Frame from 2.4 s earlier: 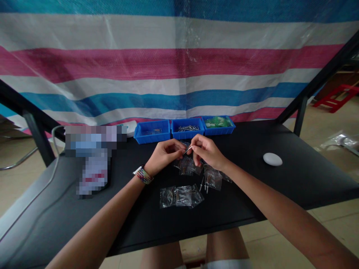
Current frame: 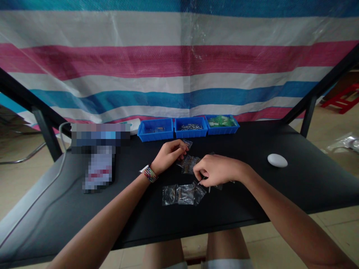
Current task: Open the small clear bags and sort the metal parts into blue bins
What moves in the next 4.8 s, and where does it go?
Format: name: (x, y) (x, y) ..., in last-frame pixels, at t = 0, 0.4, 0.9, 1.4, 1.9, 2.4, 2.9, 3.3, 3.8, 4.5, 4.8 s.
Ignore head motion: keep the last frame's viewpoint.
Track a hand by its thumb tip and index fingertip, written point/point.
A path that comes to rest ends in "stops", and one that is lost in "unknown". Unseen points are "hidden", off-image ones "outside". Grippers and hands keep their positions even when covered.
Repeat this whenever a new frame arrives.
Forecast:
small silver metal pin: (199, 182) (193, 159) (189, 148) (190, 145) (191, 145) (191, 145) (201, 130) hidden hidden hidden hidden
small silver metal pin: (203, 180) (203, 180) (203, 180) (203, 180) (203, 180) (203, 180) (203, 180) (203, 180) (203, 180) (191, 153) (203, 129)
right hand: (205, 183)/(204, 184) (194, 164)/(196, 161) (191, 148)/(192, 150) (193, 146)/(195, 145) (194, 145)/(197, 145) (193, 146)/(196, 145) (204, 130)/(208, 132) (211, 133)/(206, 134) (208, 178)/(204, 174) (193, 154)/(193, 153) (205, 132)/(205, 130)

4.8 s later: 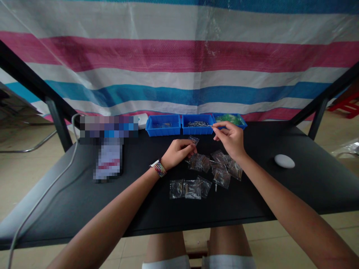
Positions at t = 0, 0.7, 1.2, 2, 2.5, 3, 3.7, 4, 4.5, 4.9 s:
small silver metal pin: (216, 188) (216, 188) (216, 188) (204, 177) (199, 150) (205, 121) hidden hidden hidden hidden
left hand: (196, 146)/(195, 155) (195, 146)/(196, 155) (195, 147)/(195, 155) (195, 147)/(195, 155) (194, 148)/(196, 155) (195, 145)/(195, 152) (188, 144)/(191, 142) (188, 144)/(190, 144) (190, 145)/(195, 136) (188, 142)/(189, 137)
right hand: (214, 129)/(213, 127) (208, 146)/(205, 147) (215, 176)/(210, 174) (213, 181)/(212, 180) (203, 152)/(202, 151) (208, 123)/(207, 122) (207, 141)/(202, 142) (204, 145)/(200, 144) (204, 146)/(195, 142) (204, 146)/(193, 136)

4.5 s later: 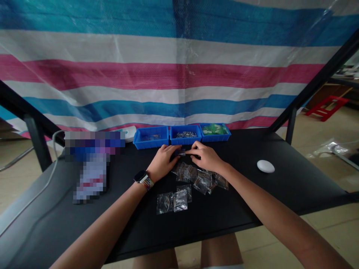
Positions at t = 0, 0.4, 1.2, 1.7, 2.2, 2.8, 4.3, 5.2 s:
small clear plastic bag: (182, 153) (177, 150) (166, 146) (154, 133) (155, 139) (155, 139) (155, 139) hidden
small clear plastic bag: (187, 173) (187, 173) (187, 173) (187, 173) (187, 173) (185, 172) (184, 156) (157, 142)
left hand: (179, 156)/(183, 147) (176, 154)/(177, 148) (171, 148)/(169, 149) (156, 136)/(152, 132) (163, 143)/(164, 144) (176, 162)/(179, 163) (183, 157)/(181, 155) (154, 133)/(151, 145)
right hand: (192, 157)/(184, 153) (192, 157)/(181, 148) (192, 157)/(184, 153) (192, 157)/(185, 154) (190, 160)/(188, 159) (185, 170)/(187, 165) (188, 152)/(189, 151) (189, 153)/(187, 157)

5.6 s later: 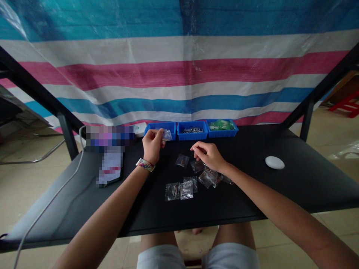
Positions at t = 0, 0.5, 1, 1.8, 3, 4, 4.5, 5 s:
small clear plastic bag: (166, 135) (157, 128) (154, 125) (164, 132) hidden hidden hidden hidden
small clear plastic bag: (182, 161) (182, 161) (182, 161) (182, 161) (182, 160) (192, 151) (191, 152) (190, 154)
left hand: (164, 129)/(159, 136) (154, 125)/(148, 130) (157, 125)/(152, 130) (156, 135)/(158, 125) (172, 142)/(178, 140) (191, 156)/(192, 145) (190, 154)/(190, 151) (187, 153)/(187, 151)
right hand: (193, 149)/(192, 153) (191, 153)/(190, 156) (191, 155)/(191, 159) (190, 159)/(189, 163) (190, 160)/(184, 160) (191, 148)/(192, 147) (188, 152)/(190, 147) (189, 152)/(185, 151)

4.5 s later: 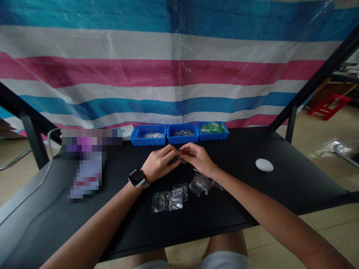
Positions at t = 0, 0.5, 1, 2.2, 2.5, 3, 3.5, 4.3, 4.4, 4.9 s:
small clear plastic bag: (182, 158) (180, 159) (179, 160) (151, 137) (157, 136) (157, 136) (157, 136) hidden hidden hidden
small clear plastic bag: (176, 200) (176, 200) (176, 200) (176, 200) (176, 200) (176, 200) (176, 200) (175, 198) (174, 197) (176, 166)
small clear plastic bag: (182, 191) (182, 191) (182, 191) (182, 191) (182, 191) (182, 191) (182, 191) (181, 191) (180, 190) (181, 180)
left hand: (180, 159)/(181, 156) (177, 158)/(177, 156) (178, 158)/(173, 161) (155, 131)/(153, 141) (147, 132)/(147, 139) (151, 132)/(149, 137) (151, 131)/(149, 135) (149, 135)/(149, 133) (150, 136)/(150, 134) (154, 136)/(155, 137)
right hand: (178, 157)/(180, 151) (179, 157)/(175, 157) (177, 161)/(174, 155) (180, 160)/(178, 156) (180, 160)/(177, 158) (180, 162)/(177, 161) (181, 160)/(178, 161) (173, 205)/(167, 189) (172, 200)/(168, 190) (175, 164)/(177, 165)

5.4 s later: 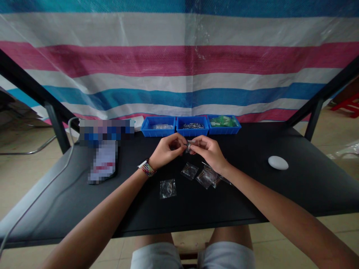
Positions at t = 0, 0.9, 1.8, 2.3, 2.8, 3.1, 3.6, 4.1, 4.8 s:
small clear plastic bag: (189, 147) (189, 153) (189, 154) (191, 155) (191, 153) (192, 150) (192, 146) (190, 142) (176, 120)
left hand: (189, 149)/(187, 146) (192, 150)/(187, 150) (190, 151)/(186, 152) (192, 153)/(188, 155) (193, 149)/(190, 151) (193, 148)/(191, 146) (192, 151)/(193, 144) (191, 147)/(188, 143) (174, 133)/(174, 122)
right hand: (189, 147)/(191, 145) (191, 150)/(189, 154) (191, 149)/(193, 154) (192, 151)/(195, 156) (194, 149)/(196, 154) (193, 145)/(195, 150) (194, 142)/(195, 143) (193, 143)/(194, 145) (191, 147)/(189, 149)

